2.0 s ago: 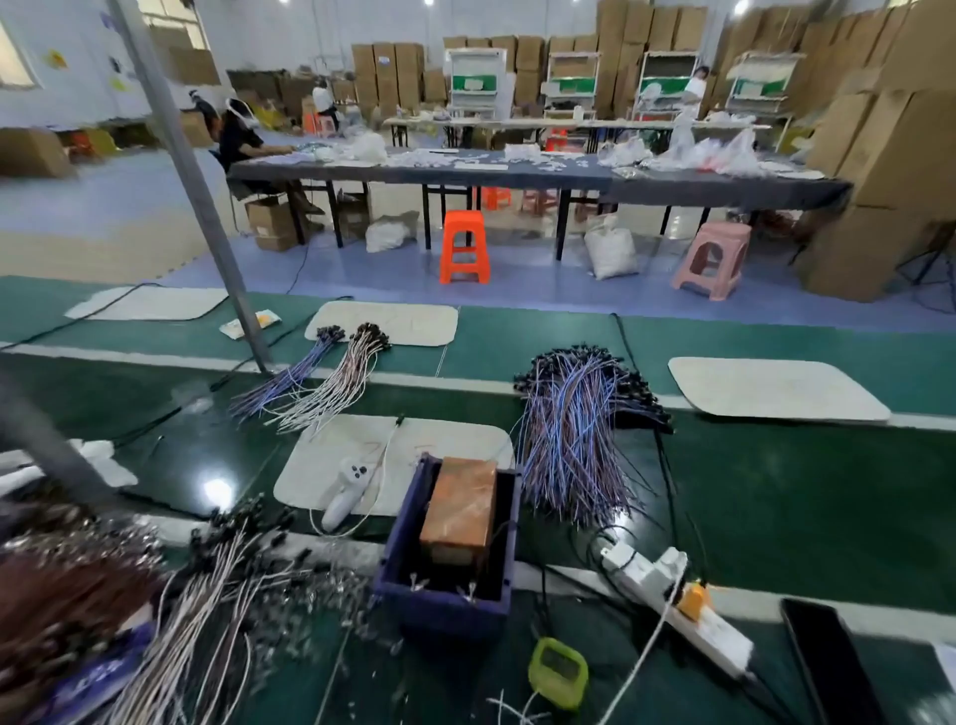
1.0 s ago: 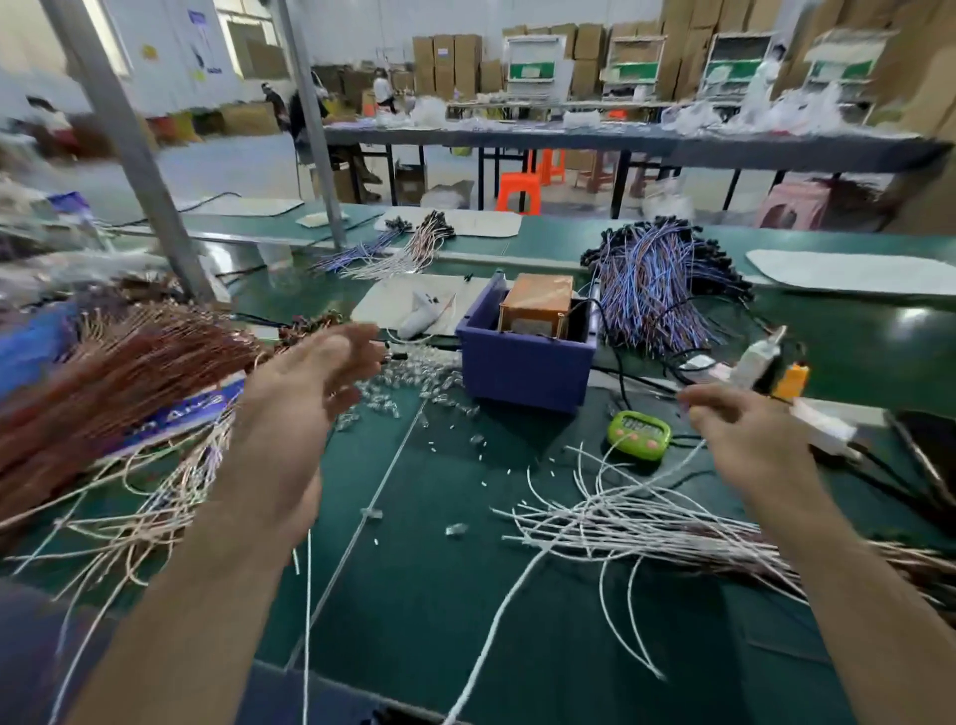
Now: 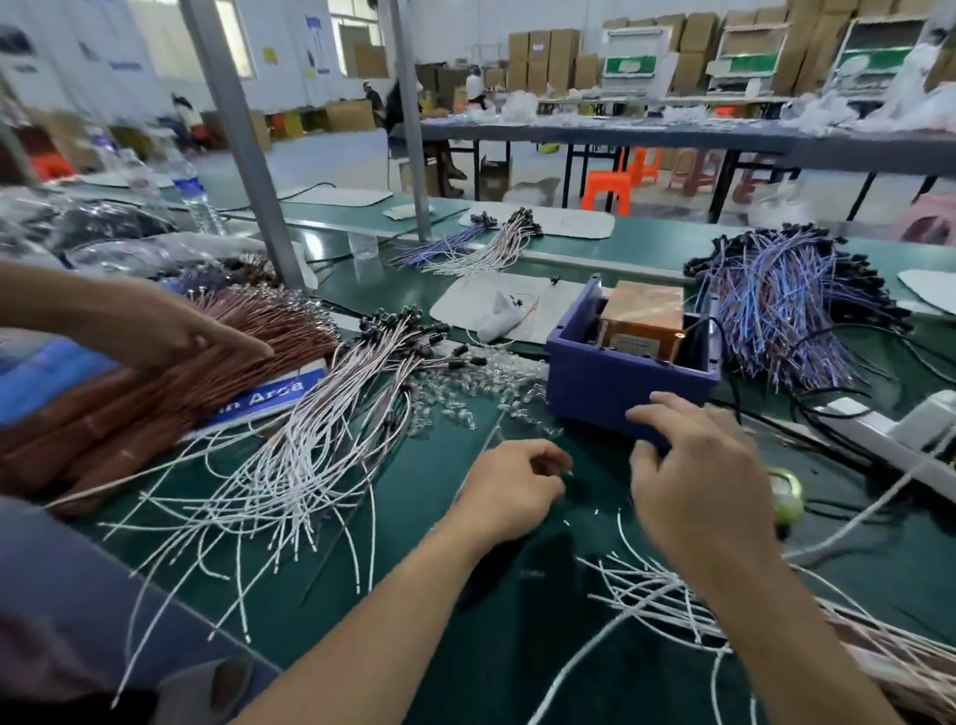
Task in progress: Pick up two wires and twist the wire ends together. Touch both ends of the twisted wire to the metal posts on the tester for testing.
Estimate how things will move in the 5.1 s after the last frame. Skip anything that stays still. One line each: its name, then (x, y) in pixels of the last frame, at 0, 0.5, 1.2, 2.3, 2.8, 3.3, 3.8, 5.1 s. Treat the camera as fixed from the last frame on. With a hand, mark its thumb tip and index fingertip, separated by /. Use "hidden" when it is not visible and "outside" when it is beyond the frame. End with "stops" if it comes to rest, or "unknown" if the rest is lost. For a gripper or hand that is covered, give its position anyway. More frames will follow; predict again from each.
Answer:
white and brown wire pair with black socket: hidden hidden hidden (403, 360) (411, 348) (507, 329) (649, 412) (672, 451)
left hand: (555, 480)/(570, 465) (352, 421)/(347, 387) (380, 382)/(384, 389) (401, 367)/(399, 392) (407, 370)/(404, 354) (450, 351)/(457, 340) (491, 354)/(489, 388) (616, 426)/(616, 424)
right hand: (641, 447)/(629, 411) (423, 460)/(397, 435) (440, 447)/(405, 429) (410, 338)/(407, 345) (419, 320)/(411, 329) (573, 254)/(566, 257) (807, 406)/(796, 410) (761, 419)/(750, 412)

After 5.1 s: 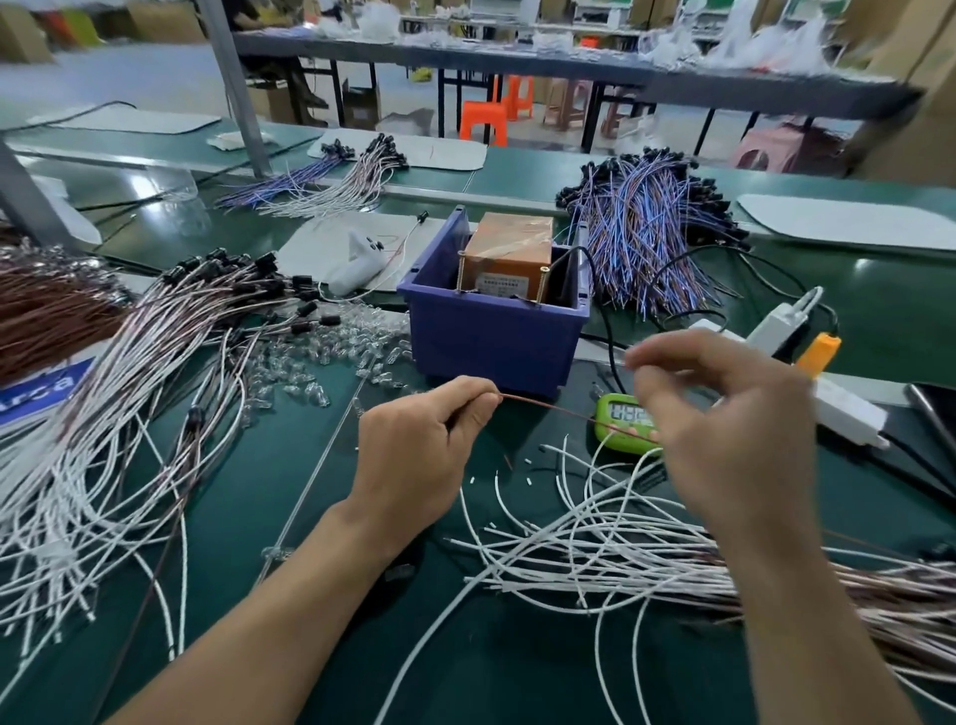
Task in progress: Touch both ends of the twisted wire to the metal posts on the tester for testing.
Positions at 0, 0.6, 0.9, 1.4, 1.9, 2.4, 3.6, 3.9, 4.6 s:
white and brown wire pair with black socket: (553, 408) (545, 411) (562, 421) (557, 420) (530, 469) (536, 476) (545, 505) (529, 495) (525, 473)
left hand: (490, 388)/(492, 384) (483, 394)/(485, 389) (493, 403)/(495, 404) (494, 399)/(499, 395) (464, 374)/(487, 378) (488, 382)/(485, 371) (516, 428)/(529, 416) (462, 372)/(477, 383) (478, 333)/(497, 354)
right hand: (641, 363)/(629, 356) (714, 529)/(684, 518) (684, 485)/(659, 464) (523, 407)/(520, 421) (455, 474)/(476, 485) (522, 415)/(519, 404) (516, 428)/(510, 436) (584, 405)/(582, 396) (556, 327)/(567, 339)

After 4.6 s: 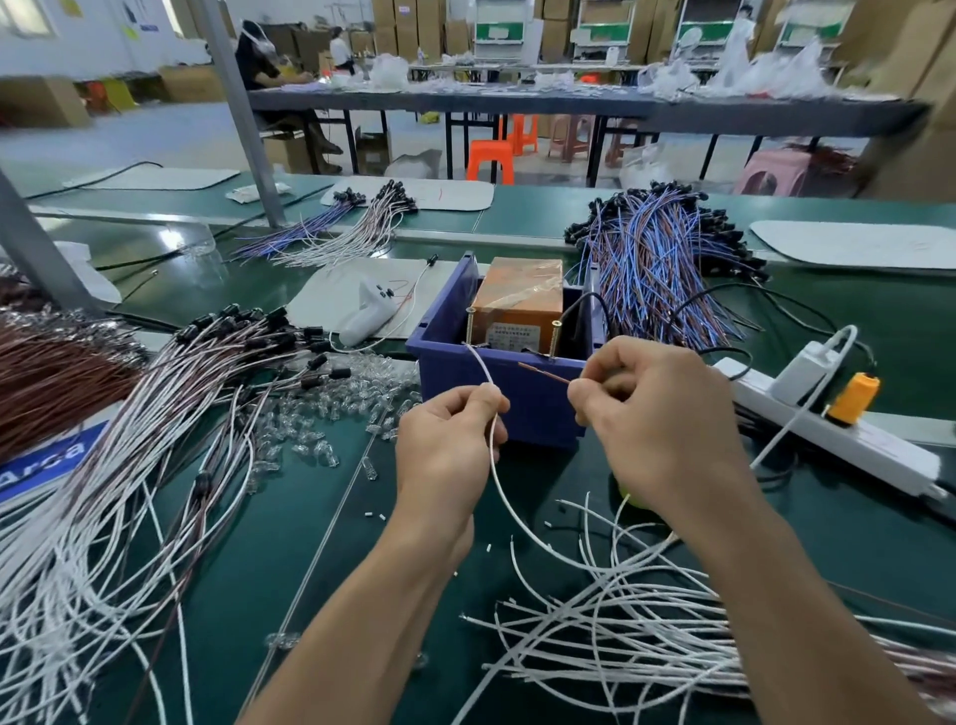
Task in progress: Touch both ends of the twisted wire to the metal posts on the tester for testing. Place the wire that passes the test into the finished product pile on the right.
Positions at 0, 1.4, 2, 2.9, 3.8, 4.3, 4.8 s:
white and brown wire pair with black socket: (545, 541) (564, 533) (563, 536) (699, 586) hidden hidden hidden
slim bundle of white and brown socket wires: (754, 655) (754, 655) (754, 655) (754, 655) outside (933, 703) (567, 616)
left hand: (490, 388)/(510, 410) (492, 386)/(513, 405) (490, 385)/(508, 404) (582, 469)/(604, 507) (770, 654)/(783, 605) (772, 648)/(771, 627) (485, 481)/(510, 476)
right hand: (571, 381)/(584, 395) (582, 350)/(591, 366) (587, 350)/(599, 367) (786, 624)/(763, 598) outside/(794, 604) (799, 653)/(804, 636) (533, 520)/(495, 477)

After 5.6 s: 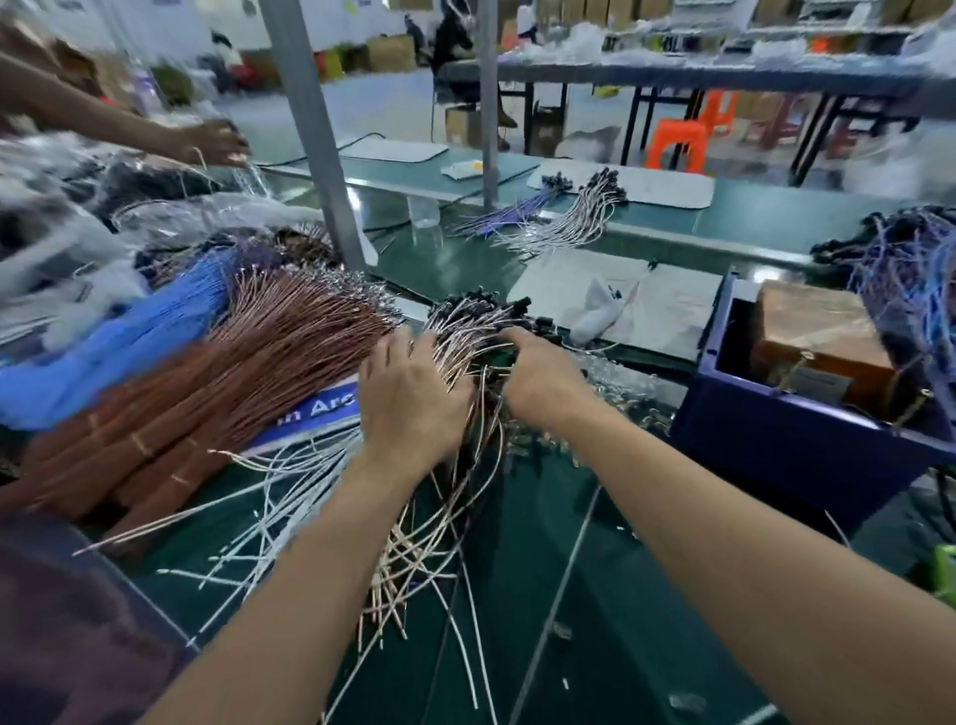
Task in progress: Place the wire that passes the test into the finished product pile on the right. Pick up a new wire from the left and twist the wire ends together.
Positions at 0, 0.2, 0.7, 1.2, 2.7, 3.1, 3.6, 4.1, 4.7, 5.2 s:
white and brown wire pair with black socket: hidden hidden hidden hidden (564, 424) (687, 498) (771, 551) (881, 585) (955, 622) outside
large loose bunch of white and brown socket wires: (411, 441) (409, 429) (422, 427) (430, 477) (420, 489) (398, 471) (472, 456) stops
left hand: (469, 371)/(427, 330) (452, 380)/(404, 337) (457, 396)/(457, 343) (442, 435)/(445, 363) (493, 435)/(501, 411) (496, 434)/(492, 404) (810, 562)/(819, 488) (783, 561)/(786, 561) (853, 556)/(821, 569) (827, 550)/(809, 562)
right hand: (522, 384)/(502, 327) (491, 383)/(479, 341) (476, 404)/(454, 384) (537, 429)/(487, 397) (706, 380)/(687, 388) outside (923, 591)/(925, 580) outside (921, 606)/(890, 581) outside/(947, 556)

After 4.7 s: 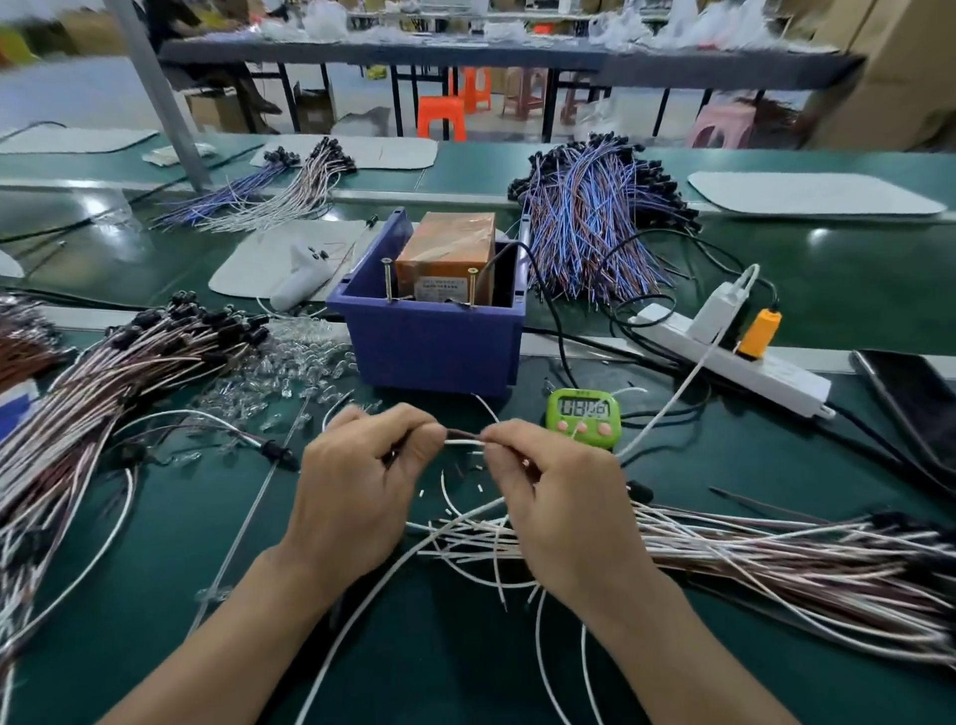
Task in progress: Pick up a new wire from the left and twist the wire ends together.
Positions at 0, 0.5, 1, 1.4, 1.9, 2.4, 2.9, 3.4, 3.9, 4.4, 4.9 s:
white and brown wire pair with black socket: (515, 442) (525, 404) (505, 413) (503, 449) (518, 407) (525, 438) (528, 415) (508, 414) (488, 477) (464, 499) (463, 441)
left hand: (440, 419)/(436, 441) (437, 423)/(432, 439) (460, 437)/(458, 450) (455, 423)/(451, 441) (471, 456)/(460, 459) (477, 448)/(477, 443) (405, 401)/(400, 383) (369, 394)/(383, 358) (353, 378)/(362, 367) (346, 394)/(375, 378) (359, 307)/(350, 312)
right hand: (490, 440)/(476, 430) (532, 389)/(513, 395) (483, 422)/(466, 436) (486, 450)/(487, 478) (506, 438)/(498, 460) (497, 439)/(492, 483) (579, 409)/(571, 449) (563, 416)/(567, 461) (532, 427)/(526, 471) (487, 437)/(470, 443) (498, 343)/(497, 353)

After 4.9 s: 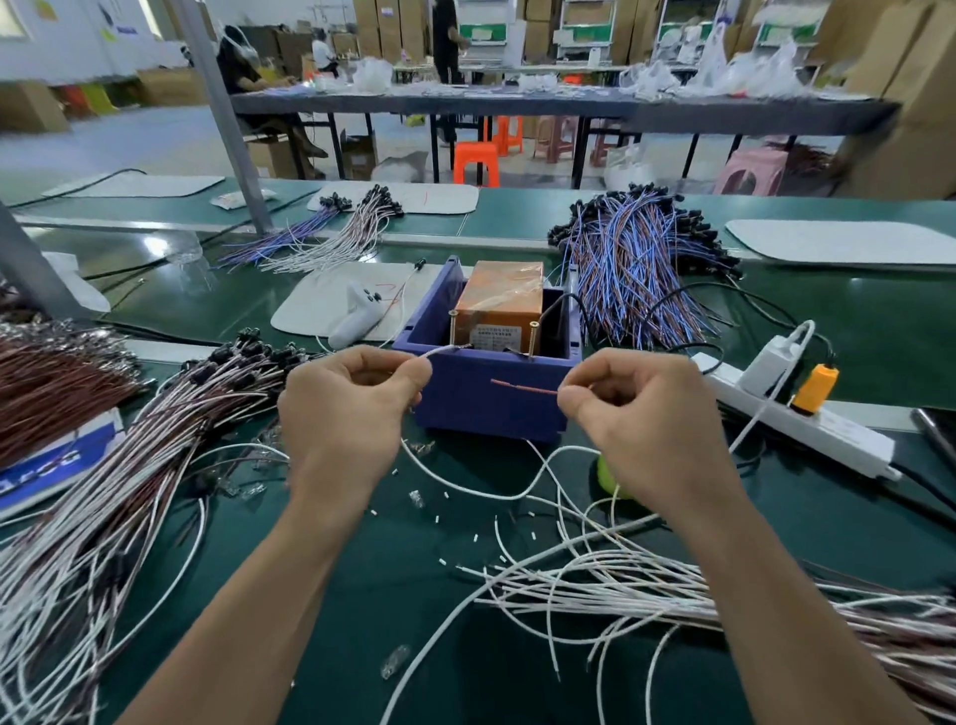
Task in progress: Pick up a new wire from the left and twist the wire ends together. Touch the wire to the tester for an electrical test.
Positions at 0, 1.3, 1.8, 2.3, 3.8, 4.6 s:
white and brown wire pair with black socket: (523, 490) (529, 453) (534, 451) (534, 449) (650, 503) (736, 591)
left hand: (425, 356)/(417, 360) (424, 346)/(428, 366) (424, 345)/(426, 363) (422, 349)/(424, 367) (459, 399)/(423, 368) (679, 582)/(681, 571)
right hand: (558, 395)/(559, 406) (568, 356)/(574, 371) (559, 353)/(561, 371) (563, 349)/(565, 368) (744, 522)/(741, 569) (799, 578)/(809, 620)

